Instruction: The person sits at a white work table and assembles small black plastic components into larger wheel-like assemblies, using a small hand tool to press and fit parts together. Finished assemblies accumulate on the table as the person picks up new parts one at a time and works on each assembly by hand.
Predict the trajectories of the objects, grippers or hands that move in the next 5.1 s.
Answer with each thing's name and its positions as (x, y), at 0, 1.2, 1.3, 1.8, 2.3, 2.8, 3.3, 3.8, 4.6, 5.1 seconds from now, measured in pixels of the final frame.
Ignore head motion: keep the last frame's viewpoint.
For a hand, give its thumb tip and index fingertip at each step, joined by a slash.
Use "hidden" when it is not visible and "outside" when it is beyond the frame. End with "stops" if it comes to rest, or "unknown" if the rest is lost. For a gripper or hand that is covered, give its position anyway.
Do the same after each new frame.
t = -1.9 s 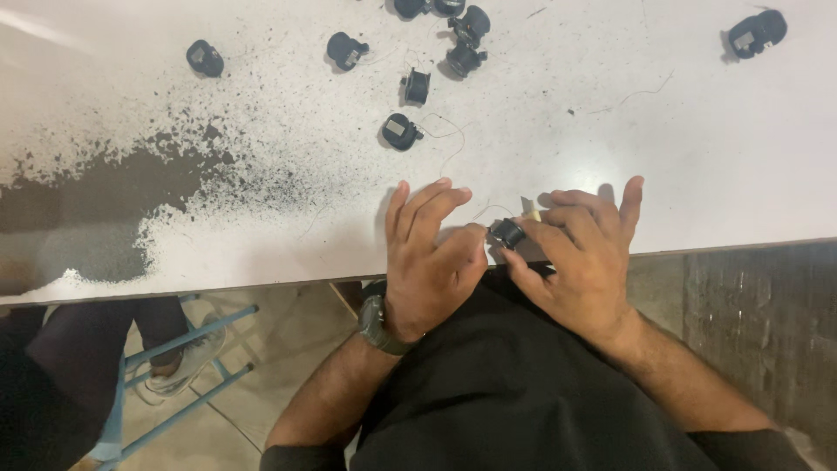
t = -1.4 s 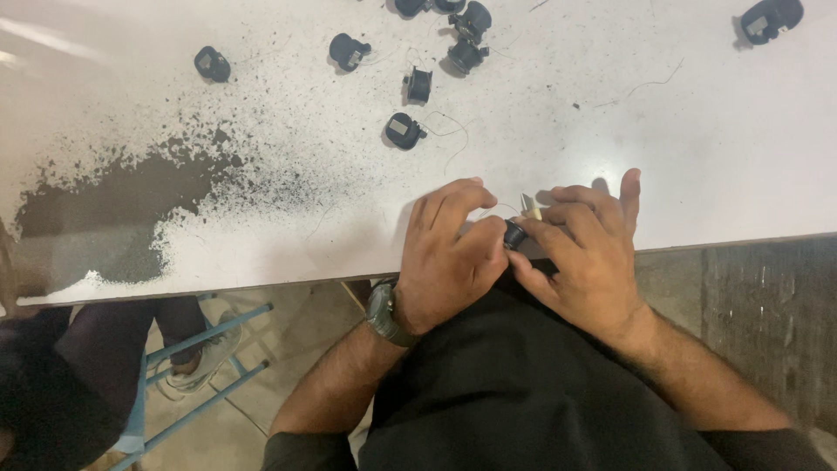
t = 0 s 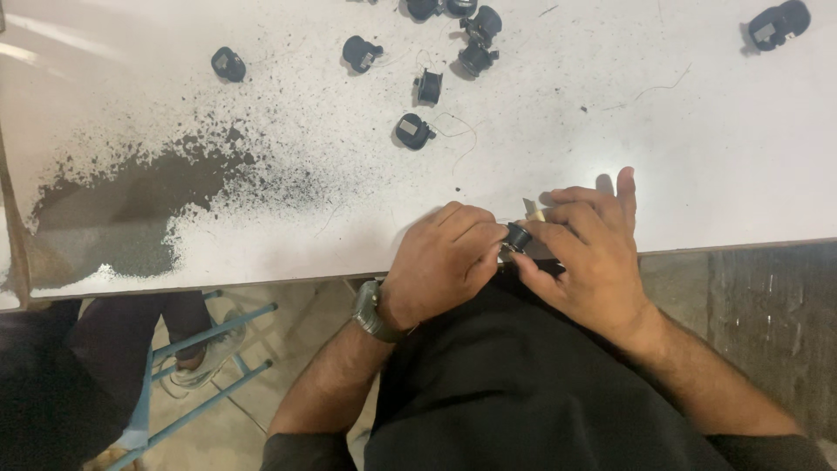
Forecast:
small blade tool with taped grip: (534, 212) (533, 216) (534, 216) (535, 214) (544, 205) (543, 263) (589, 188) (581, 173) (549, 191) (565, 208)
black plastic bobbin: (517, 237) (511, 239) (511, 240) (514, 239) (517, 235) (528, 227) (578, 167) (707, 10) stops
black plastic bobbin: (413, 131) (413, 131) (413, 131) (413, 131) (413, 131) (413, 131) (413, 131) (479, 219) (521, 216) (525, 222)
left hand: (496, 247)/(501, 229) (490, 249)/(485, 240) (488, 248)/(487, 240) (500, 234)/(494, 229) (490, 245)/(486, 236) (510, 244)/(500, 236) (477, 199)/(469, 189) (473, 227)/(502, 197) (510, 263)/(525, 232) (507, 242)/(504, 231)
right hand: (520, 257)/(526, 229) (517, 258)/(529, 233) (518, 257)/(528, 233) (517, 257)/(525, 230) (526, 262)/(536, 222) (538, 259)/(543, 258) (592, 193)/(599, 185) (569, 225)/(564, 194) (533, 240)/(543, 205) (538, 245)/(550, 225)

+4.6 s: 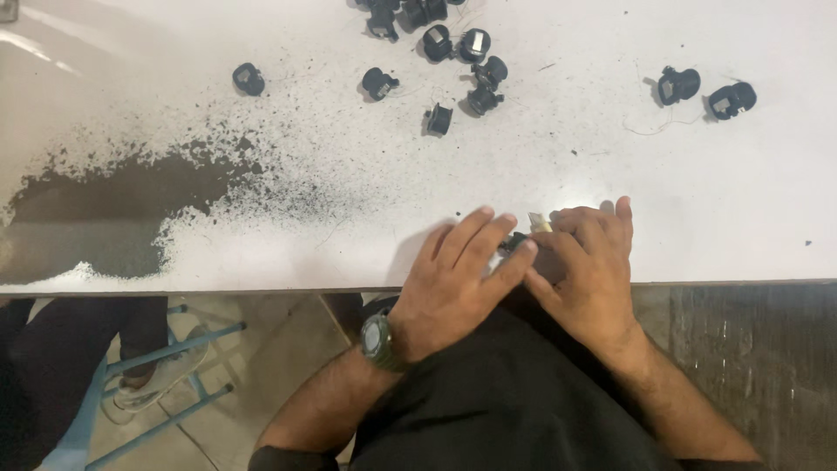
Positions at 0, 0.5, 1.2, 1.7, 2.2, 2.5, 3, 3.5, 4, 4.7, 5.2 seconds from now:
small blade tool with taped grip: (540, 225) (555, 241) (535, 284) (531, 284) (529, 275) (562, 244) (540, 231) (540, 233) (539, 289) (640, 191) (539, 228)
black plastic bobbin: (515, 245) (518, 251) (519, 250) (518, 250) (519, 248) (517, 247) (518, 248) (519, 252) (525, 252) (654, 61) (654, 61)
black plastic bobbin: (438, 119) (438, 119) (438, 119) (438, 119) (438, 119) (438, 119) (438, 119) (438, 119) (438, 119) (438, 119) (476, 223)
left hand: (504, 288)/(520, 259) (501, 268)/(499, 258) (507, 270)/(507, 263) (502, 266)/(499, 258) (499, 265)/(499, 255) (496, 267)/(475, 249) (492, 257)/(489, 253) (497, 249)/(495, 240) (505, 261)/(496, 256) (440, 169)/(401, 135) (497, 232)/(472, 202)
right hand: (523, 269)/(535, 237) (528, 274)/(541, 255) (525, 279)/(534, 276) (525, 287)/(534, 287) (527, 276)/(529, 277) (546, 269)/(542, 250) (520, 270)/(533, 241) (519, 274)/(531, 245) (530, 282)/(537, 274) (639, 201)/(646, 198) (546, 261)/(532, 240)

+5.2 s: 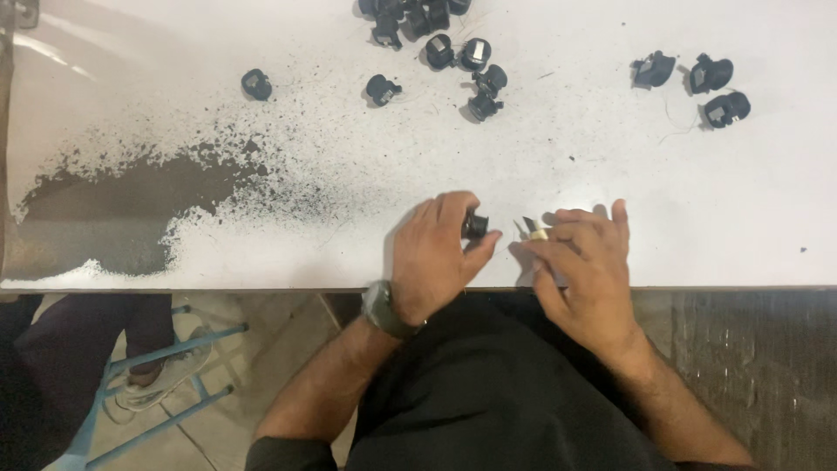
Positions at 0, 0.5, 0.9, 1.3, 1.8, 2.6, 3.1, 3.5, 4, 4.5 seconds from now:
small blade tool with taped grip: (536, 233) (531, 231) (527, 231) (531, 232) (529, 281) (528, 278) (529, 281) (529, 283) (530, 286) (525, 277)
black plastic bobbin: (473, 226) (506, 252) stops
left hand: (495, 236)/(470, 206) (495, 248)/(487, 233) (504, 274)/(511, 254) (482, 298)/(474, 286) (500, 269)/(492, 254) (497, 263)/(493, 250) (499, 265)/(496, 253) (500, 274)/(497, 267) (493, 264)/(489, 260) (494, 263)/(497, 253)
right hand: (542, 266)/(529, 244) (510, 274)/(521, 243) (511, 274)/(524, 244) (505, 271)/(524, 243) (524, 283)/(536, 273) (520, 276)/(525, 266) (519, 274)/(525, 266) (519, 275)/(525, 267) (519, 276)/(524, 268) (525, 276)/(523, 275)

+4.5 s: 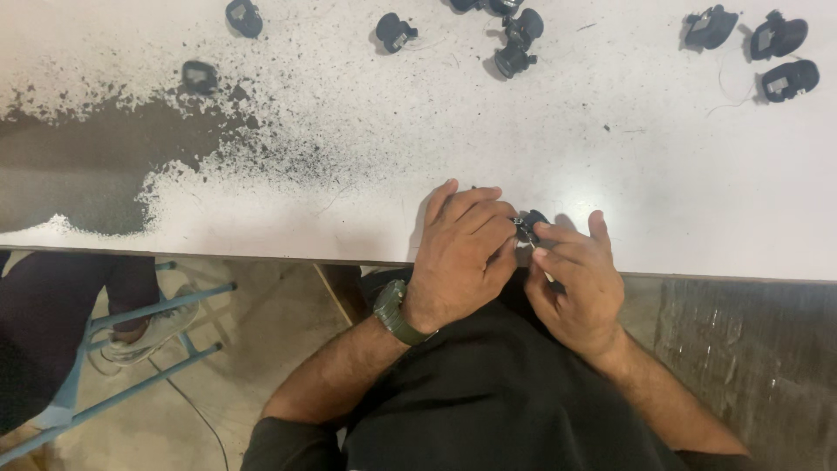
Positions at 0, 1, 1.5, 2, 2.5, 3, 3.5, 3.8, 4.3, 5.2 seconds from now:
small blade tool with taped grip: (541, 258) (556, 209) (552, 213) (554, 212) (549, 264) (552, 263) (673, 179) (637, 186) (549, 204) (540, 264)
black plastic bobbin: (530, 226) (534, 230) (537, 234) (533, 232) (537, 233) (538, 232) (818, 13) outside hidden hidden
black plastic bobbin: (513, 60) (513, 60) (513, 60) (513, 60) (513, 60) (513, 60) (513, 60) (521, 116) (529, 223) (521, 228)
left hand: (510, 242)/(513, 230) (504, 240)/(502, 230) (505, 256)/(509, 245) (504, 237)/(495, 235) (517, 249)/(503, 242) (515, 248)/(504, 242) (524, 107)/(478, 67) (506, 134)/(527, 102) (505, 238)/(519, 222) (509, 253)/(509, 245)
right hand: (539, 256)/(540, 256) (529, 251)/(542, 219) (527, 254)/(543, 227) (529, 255)/(545, 221) (542, 262)/(550, 255) (545, 263)/(548, 256) (670, 185)/(690, 177) (637, 205)/(637, 192) (525, 246)/(541, 213) (531, 261)/(539, 254)

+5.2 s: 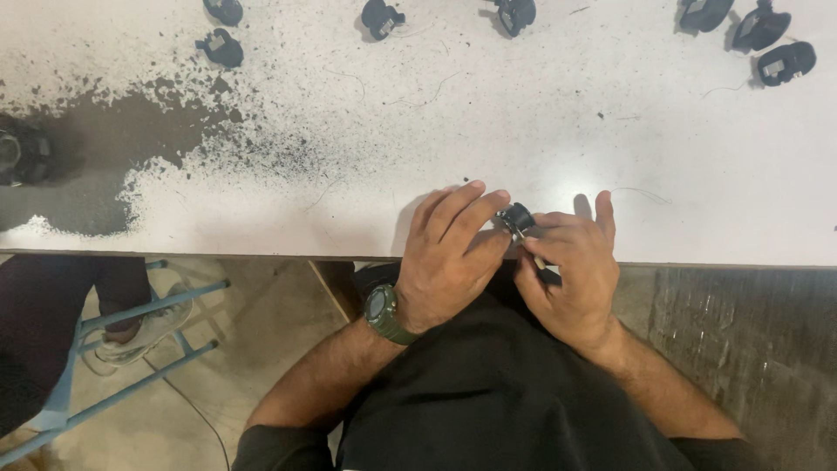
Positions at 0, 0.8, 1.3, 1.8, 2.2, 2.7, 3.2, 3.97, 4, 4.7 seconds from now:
small blade tool with taped grip: (535, 255) (528, 251) (537, 240) (538, 194) (534, 199) (552, 201) (534, 255) (705, 165) (701, 168) (549, 188)
black plastic bobbin: (515, 218) (513, 216) (511, 213) (513, 217) (511, 224) (513, 221) (516, 221) (670, 102) (695, 85) (760, 45)
black plastic bobbin: (515, 13) (515, 13) (515, 13) (515, 13) (515, 13) (515, 13) (515, 13) (515, 13) (515, 13) (516, 209)
left hand: (504, 244)/(503, 236) (499, 237)/(499, 225) (485, 236)/(480, 225) (492, 229)/(492, 216) (497, 239)/(499, 226) (491, 233)/(481, 228) (497, 234)/(487, 227) (485, 147)/(458, 122) (487, 126)/(452, 97) (544, 220)/(502, 196)
right hand: (526, 252)/(533, 244) (523, 251)/(528, 250) (538, 246)/(530, 247) (511, 238)/(524, 207) (512, 245)/(522, 211) (519, 244)/(539, 216) (525, 252)/(531, 245) (665, 169)/(686, 164) (678, 166)/(700, 163) (521, 238)/(543, 197)

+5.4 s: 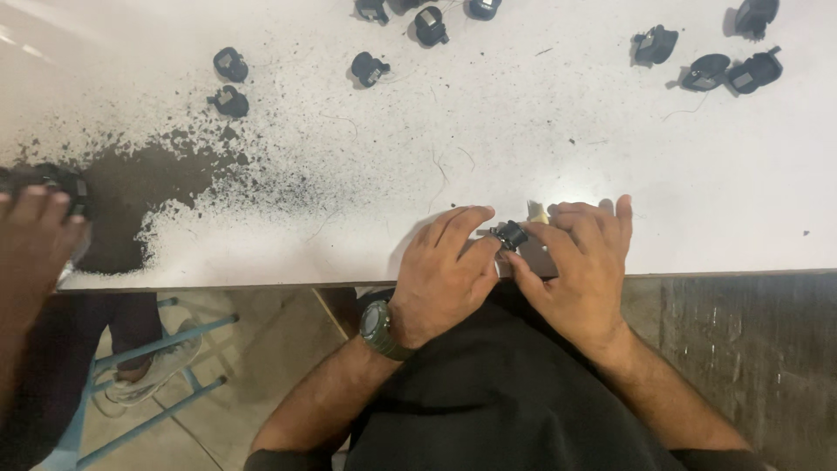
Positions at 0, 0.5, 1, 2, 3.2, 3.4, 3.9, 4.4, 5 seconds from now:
small blade tool with taped grip: (538, 215) (527, 267) (528, 271) (520, 256) (528, 218) (542, 239) (534, 272) (582, 193) outside
black plastic bobbin: (705, 72) (705, 72) (705, 72) (705, 72) (705, 72) (705, 72) (705, 72) (705, 72) outside
black plastic bobbin: (509, 235) (508, 235) (510, 235) (507, 231) (504, 241) (509, 240) (512, 242) (566, 155) outside
black plastic bobbin: (755, 72) (755, 72) (755, 72) (755, 72) (755, 72) (755, 72) (755, 72) (755, 72) outside
left hand: (489, 259)/(493, 242) (492, 257)/(492, 242) (498, 252)/(497, 242) (485, 254)/(482, 247) (482, 247)/(474, 245) (490, 253)/(476, 250) (498, 258)/(486, 251) (491, 261)/(487, 254) (369, 113)/(327, 56)
right hand: (515, 260)/(532, 230) (522, 266)/(527, 258) (520, 266)/(524, 261) (525, 268)/(518, 260) (510, 261)/(519, 230) (522, 264)/(530, 251) (525, 271)/(534, 263) (575, 197)/(581, 177) outside

